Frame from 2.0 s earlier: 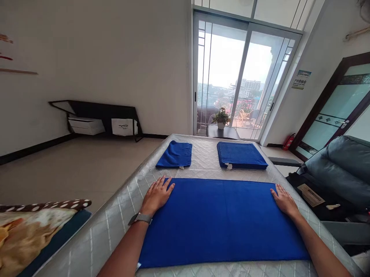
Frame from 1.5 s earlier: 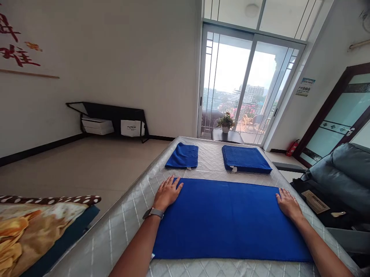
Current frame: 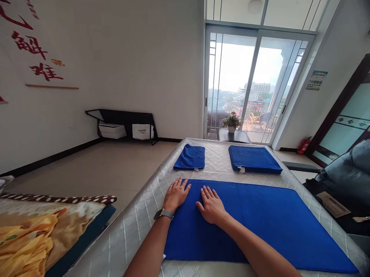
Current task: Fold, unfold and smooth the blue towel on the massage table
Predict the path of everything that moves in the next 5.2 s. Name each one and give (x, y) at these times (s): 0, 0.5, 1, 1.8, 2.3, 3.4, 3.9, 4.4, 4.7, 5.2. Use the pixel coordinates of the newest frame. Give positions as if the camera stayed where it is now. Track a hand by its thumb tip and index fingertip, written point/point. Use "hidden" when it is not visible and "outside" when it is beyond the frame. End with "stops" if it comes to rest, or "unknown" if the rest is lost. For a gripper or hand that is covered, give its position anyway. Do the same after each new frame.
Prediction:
right hand: (196, 202)/(201, 189) (216, 193)/(220, 183) (243, 192)/(247, 183) (277, 194)/(279, 187) (284, 194)/(288, 188) (185, 213)/(192, 196) (200, 210)/(206, 195) (243, 205)/(249, 194) (272, 208)/(277, 198) (290, 205)/(293, 197)

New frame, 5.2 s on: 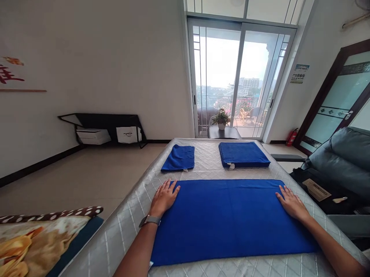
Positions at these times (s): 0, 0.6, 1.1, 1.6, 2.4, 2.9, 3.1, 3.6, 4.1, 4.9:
right hand: (278, 195)/(280, 187) (216, 197)/(218, 185) (232, 191)/(235, 182) (274, 188)/(277, 182) (226, 198)/(229, 185) (170, 233)/(179, 210) (193, 227)/(199, 206) (260, 216)/(264, 202) (291, 217)/(294, 204) (291, 217)/(294, 204)

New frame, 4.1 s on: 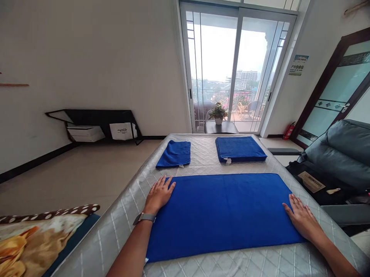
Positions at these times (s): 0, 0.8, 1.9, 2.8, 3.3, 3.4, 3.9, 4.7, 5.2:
right hand: (286, 210)/(290, 197) (286, 209)/(290, 197) (177, 198)/(187, 185) (232, 184)/(236, 175) (261, 180)/(262, 174) (264, 180)/(266, 174) (269, 178)/(271, 173) (257, 182)/(253, 179) (255, 183)/(253, 176)

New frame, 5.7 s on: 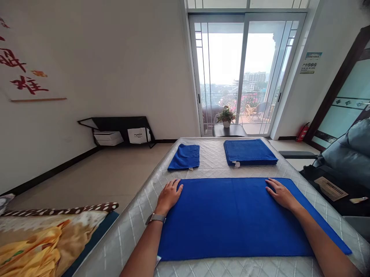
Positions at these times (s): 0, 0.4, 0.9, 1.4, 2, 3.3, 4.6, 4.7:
right hand: (267, 188)/(265, 181) (269, 187)/(268, 180) (285, 183)/(289, 180) (239, 190)/(243, 181) (180, 195)/(191, 183) (219, 189)/(227, 179) (269, 187)/(270, 179) (275, 186)/(276, 179)

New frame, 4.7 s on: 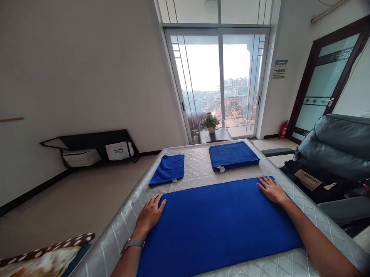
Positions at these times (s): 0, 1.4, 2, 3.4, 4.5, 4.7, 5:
right hand: (258, 186)/(258, 178) (263, 184)/(262, 177) (263, 185)/(262, 177) (161, 233)/(170, 213) (246, 201)/(249, 189) (261, 195)/(264, 185) (267, 192)/(271, 183)

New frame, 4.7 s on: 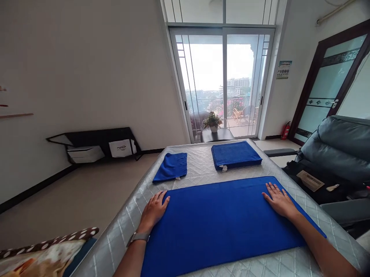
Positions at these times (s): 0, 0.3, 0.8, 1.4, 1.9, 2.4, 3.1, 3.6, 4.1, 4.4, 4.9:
right hand: (264, 194)/(267, 185) (270, 191)/(273, 183) (271, 191)/(273, 182) (271, 190)/(273, 182) (264, 196)/(263, 186) (212, 203)/(213, 191) (187, 204)/(194, 190) (243, 187)/(246, 179) (266, 184)/(269, 176) (266, 183)/(270, 176) (198, 209)/(202, 195)

